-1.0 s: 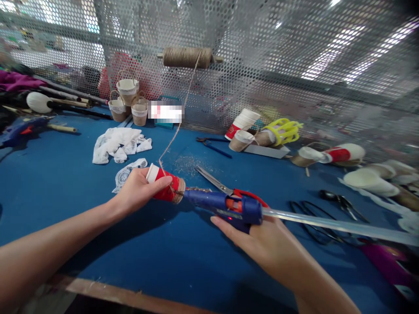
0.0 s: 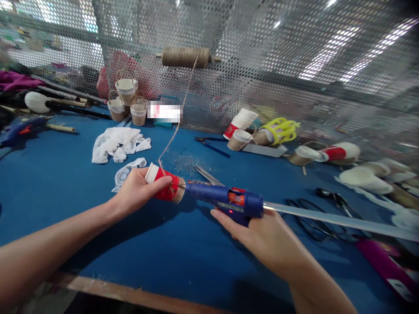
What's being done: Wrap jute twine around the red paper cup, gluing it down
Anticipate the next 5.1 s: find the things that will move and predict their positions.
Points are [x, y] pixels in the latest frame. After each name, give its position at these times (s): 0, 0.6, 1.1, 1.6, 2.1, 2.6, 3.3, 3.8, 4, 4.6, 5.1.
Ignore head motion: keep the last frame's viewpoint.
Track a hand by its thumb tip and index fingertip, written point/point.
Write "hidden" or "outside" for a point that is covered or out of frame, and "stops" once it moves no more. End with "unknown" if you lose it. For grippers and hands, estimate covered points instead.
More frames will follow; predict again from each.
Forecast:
red paper cup: [167, 185] [166, 185] [167, 186] [168, 186] [167, 185] [165, 183] [168, 186] [166, 188] [167, 189] [168, 192] [171, 199]
blue hot glue gun: hidden [225, 206] [233, 199] [236, 195] [236, 200] [227, 206] [232, 186] [230, 156] [223, 156] [224, 163] [224, 163]
jute twine strand: [177, 129] [175, 129] [177, 129] [178, 128] [177, 129] [176, 129] [176, 127] [174, 126] [176, 126] [175, 131] [194, 128]
left hand: [172, 179]/[171, 183] [172, 174]/[168, 181] [173, 180]/[171, 185] [173, 184]/[172, 187] [173, 181]/[171, 184] [172, 176]/[169, 180] [172, 187]/[170, 192] [173, 185]/[170, 189] [174, 187]/[171, 191] [175, 194]/[166, 202] [179, 192]/[172, 194]

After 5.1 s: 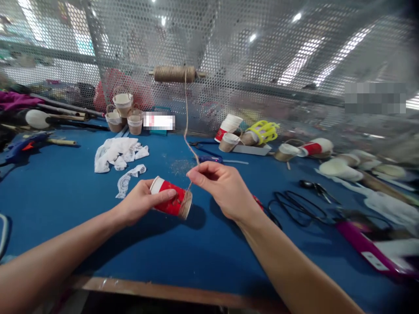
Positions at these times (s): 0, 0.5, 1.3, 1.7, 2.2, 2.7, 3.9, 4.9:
red paper cup: [172, 198] [174, 204] [174, 202] [175, 201] [164, 187] [166, 190] [166, 189] [179, 210]
jute twine strand: [187, 135] [189, 143] [185, 143] [182, 142] [174, 139] [177, 140] [180, 137] [178, 144]
left hand: [178, 191]/[172, 194] [181, 200]/[176, 201] [181, 206]/[178, 203] [180, 205]/[179, 202] [170, 180]/[169, 182] [173, 185]/[177, 185] [169, 177]/[171, 183] [184, 200]/[169, 213]
right hand: [187, 173]/[189, 175] [188, 177]/[192, 182] [184, 182]/[188, 189] [181, 183]/[185, 191] [181, 188]/[183, 192] [181, 189]/[187, 192] [180, 201]/[188, 202] [170, 184]/[169, 182]

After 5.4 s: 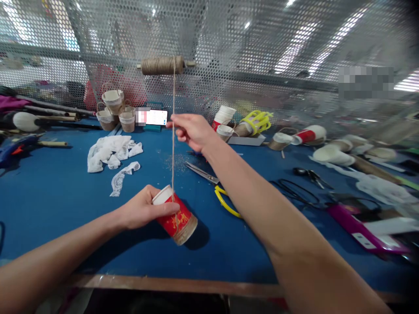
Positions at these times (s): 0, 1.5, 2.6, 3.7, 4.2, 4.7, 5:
red paper cup: [175, 215] [163, 187] [161, 188] [157, 181] stops
blue hot glue gun: [208, 156] [208, 156] [214, 148] [210, 190] [211, 190] [210, 192] [213, 189]
jute twine strand: [174, 135] [158, 138] [157, 135] stops
left hand: [182, 208]/[175, 221] [165, 176]/[164, 185] [165, 178]/[161, 191] [159, 172]/[159, 182] [159, 172]/[153, 188] stops
right hand: [171, 116]/[170, 123] [169, 195]/[173, 177] [215, 160]/[215, 159] [200, 197]/[202, 197] [201, 196]/[204, 194] [202, 196]/[202, 200] [204, 194]/[204, 196]

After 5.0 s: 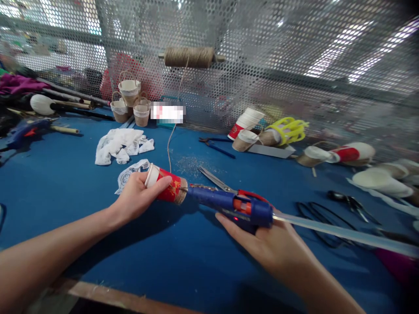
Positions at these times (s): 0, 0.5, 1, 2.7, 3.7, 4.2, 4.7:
blue hot glue gun: [236, 208] [238, 205] [242, 201] [243, 205] [242, 206] [236, 212] [241, 204]

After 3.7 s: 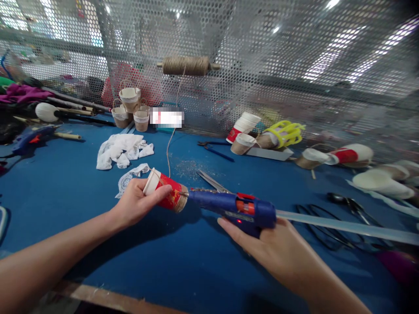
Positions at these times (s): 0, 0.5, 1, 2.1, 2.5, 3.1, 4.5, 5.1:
red paper cup: [166, 191] [166, 190] [167, 191] [167, 191] [181, 222] [178, 208] [177, 209] [166, 191]
blue hot glue gun: [238, 208] [232, 214] [237, 207] [227, 167] [231, 173] stops
left hand: [169, 188]/[160, 203] [168, 184]/[162, 198] [170, 189]/[163, 202] [170, 189]/[154, 203] [183, 220]/[162, 229] [186, 208]/[182, 209] [181, 215]/[179, 216] [172, 179]/[173, 184]
right hand: [220, 218]/[221, 222] [219, 225]/[215, 220] [220, 214]/[215, 215] [221, 164]/[228, 172] [158, 186]/[160, 196] [209, 173]/[210, 179] [189, 182]/[192, 191] [193, 179]/[191, 186]

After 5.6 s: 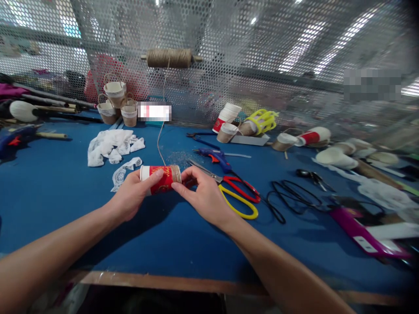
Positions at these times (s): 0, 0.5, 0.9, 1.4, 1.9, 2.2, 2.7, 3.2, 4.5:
red paper cup: [161, 179] [163, 176] [158, 177] [164, 177] [165, 179] [165, 178] [166, 181] [171, 193] [162, 185]
left hand: [165, 170]/[168, 173] [169, 177]/[171, 174] [163, 166]/[164, 171] [169, 181]/[172, 181] [170, 182]/[174, 181] [169, 182]/[173, 182] [171, 190]/[175, 187] [176, 196]/[174, 200] [168, 179]/[165, 184]
right hand: [173, 183]/[181, 184] [174, 182]/[185, 184] [170, 191]/[181, 190] [180, 176]/[186, 173] [178, 183]/[183, 171] [179, 183]/[182, 171] [182, 172]/[181, 172] [179, 176]/[163, 179] [217, 161]/[225, 161]

